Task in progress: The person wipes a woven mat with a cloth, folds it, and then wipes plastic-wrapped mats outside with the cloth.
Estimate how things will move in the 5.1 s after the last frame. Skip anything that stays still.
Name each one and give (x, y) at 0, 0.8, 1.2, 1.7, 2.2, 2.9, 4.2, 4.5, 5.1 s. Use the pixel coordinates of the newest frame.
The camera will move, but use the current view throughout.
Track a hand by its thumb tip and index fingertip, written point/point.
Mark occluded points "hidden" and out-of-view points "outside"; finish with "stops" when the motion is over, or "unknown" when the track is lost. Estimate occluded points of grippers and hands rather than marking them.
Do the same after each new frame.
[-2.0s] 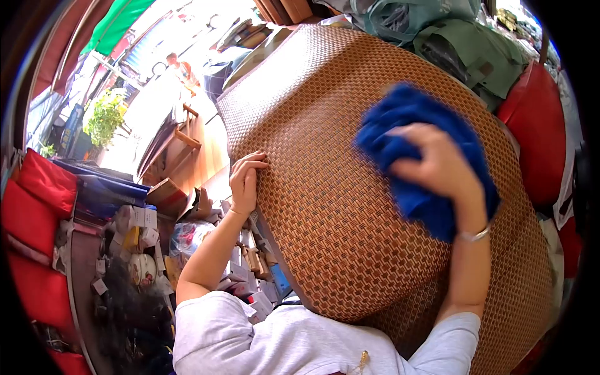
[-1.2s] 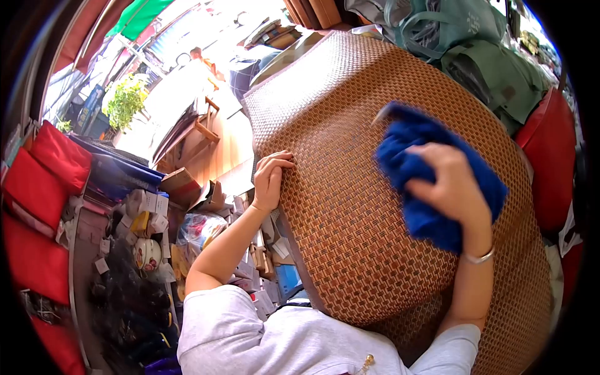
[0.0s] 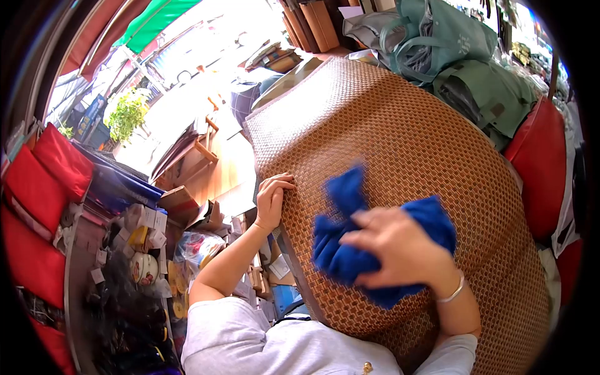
blue cleaning cloth: (380, 242) (375, 235) (437, 181) (379, 231) (469, 166) (368, 217) (434, 262) (407, 306) (288, 114)
left hand: (280, 188)/(290, 187) (279, 188)/(289, 186) (281, 189)/(289, 187) (280, 188)/(290, 187) (280, 188)/(289, 187) (280, 191)/(287, 190) (261, 256)/(265, 248) (237, 271)/(244, 269) (210, 196)/(213, 192)
right hand: (363, 277)/(349, 241) (362, 265)/(352, 231) (438, 189)/(440, 157) (368, 260)/(359, 225) (471, 171)/(477, 147) (373, 237)/(372, 201) (425, 253)/(452, 250) (404, 292)/(429, 294) (282, 115)/(290, 104)

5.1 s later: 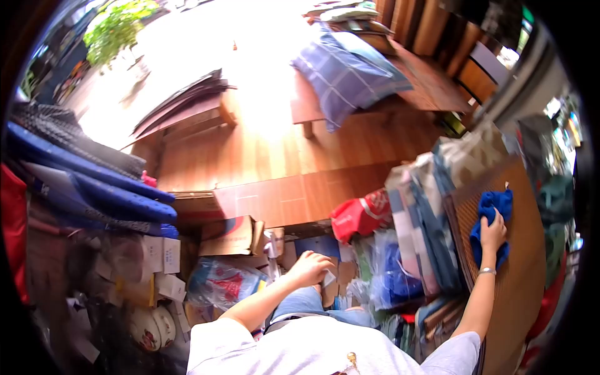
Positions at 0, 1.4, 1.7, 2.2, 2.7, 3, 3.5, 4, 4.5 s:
blue cleaning cloth: (492, 225) hidden (316, 106) (233, 69) (209, 57) (193, 58) (176, 81) (183, 73) (161, 92)
left hand: (325, 273)/(332, 266) (248, 157)/(249, 161) (222, 149)/(223, 154) (180, 130)/(182, 135) (179, 110)/(180, 115) (165, 101)/(162, 104) (159, 105)/(150, 104) unknown
right hand: (485, 218)/(495, 209) (373, 127)/(378, 125) (321, 107)/(323, 105) (235, 66)/(238, 64) (210, 55)/(212, 54) (196, 56)/(196, 54) (174, 87)/(175, 81) (182, 78)/(183, 72) (158, 101)/(156, 95)

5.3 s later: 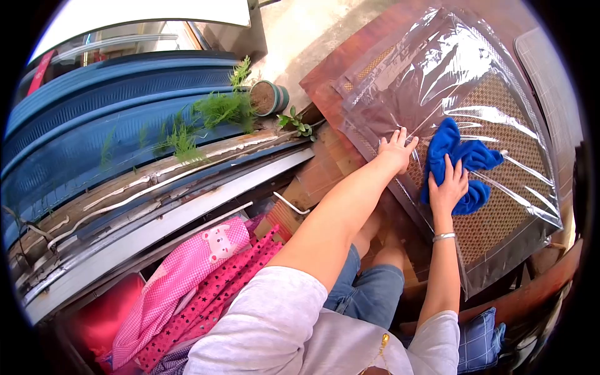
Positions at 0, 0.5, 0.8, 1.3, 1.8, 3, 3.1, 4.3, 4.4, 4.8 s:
blue cleaning cloth: (457, 163) (536, 194) (496, 231) (487, 180) (485, 227) (479, 203) (479, 204) stops
left hand: (394, 169)/(414, 136) (396, 166)/(414, 138) (397, 168)/(414, 138) (399, 169)/(414, 138) (351, 139)/(351, 127) (274, 112)/(271, 110) (275, 111)/(271, 109) (278, 101)/(273, 84) (280, 103)/(275, 88) (282, 111)/(277, 91)
right hand: (432, 174)/(447, 154) (530, 190)/(541, 191) (482, 227)/(498, 222) (479, 191)/(490, 174) (475, 224)/(491, 221) (466, 201)/(485, 205) (465, 202)/(484, 206) (464, 201)/(482, 204) stops

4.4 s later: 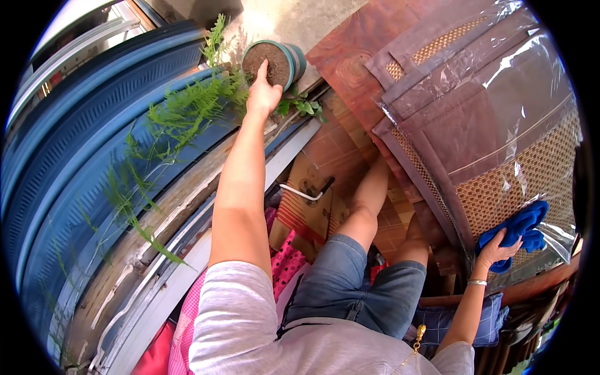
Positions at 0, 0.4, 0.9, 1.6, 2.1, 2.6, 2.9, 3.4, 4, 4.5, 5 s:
left hand: (276, 88)/(264, 62) (282, 101)/(270, 69) (282, 105)/(273, 71) (297, 105)/(262, 87) (296, 106)/(259, 81) (276, 89)/(246, 68) (283, 100)/(258, 70) (279, 101)/(262, 70) (284, 100)/(264, 70) (276, 97)/(261, 67) (281, 95)/(268, 67)

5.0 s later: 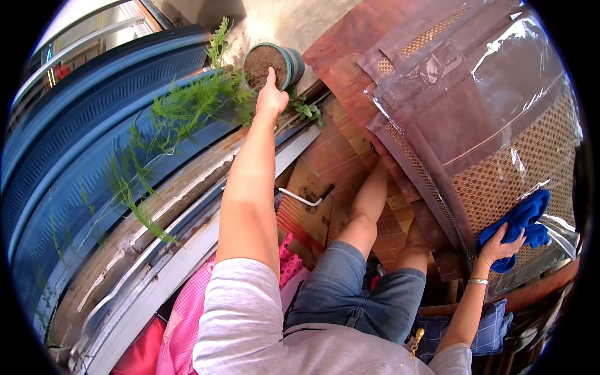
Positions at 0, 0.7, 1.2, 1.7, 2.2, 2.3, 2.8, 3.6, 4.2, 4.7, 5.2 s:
blue cleaning cloth: (517, 227) (517, 227) (514, 222) (512, 212) (527, 184) (538, 203) (488, 207) (521, 228) (521, 234) stops
left hand: (280, 95)/(267, 69) (281, 102)/(261, 77) (317, 121)/(297, 99) (385, 142)/(376, 150) (441, 234)/(430, 236) (444, 244)/(427, 249) (401, 268)/(403, 251) (291, 282)/(285, 269) (281, 349)/(308, 316) (100, 331)/(81, 319) (96, 324)/(78, 316)
right hand: (506, 223)/(522, 227) (506, 223)/(523, 227) (505, 220)/(522, 223) (503, 218)/(522, 217) (528, 215)/(545, 204) (538, 225)/(552, 220) (476, 240)/(500, 230) (517, 271)/(537, 266) (275, 370)/(265, 372) (327, 304)/(331, 287) (349, 362)/(359, 342)

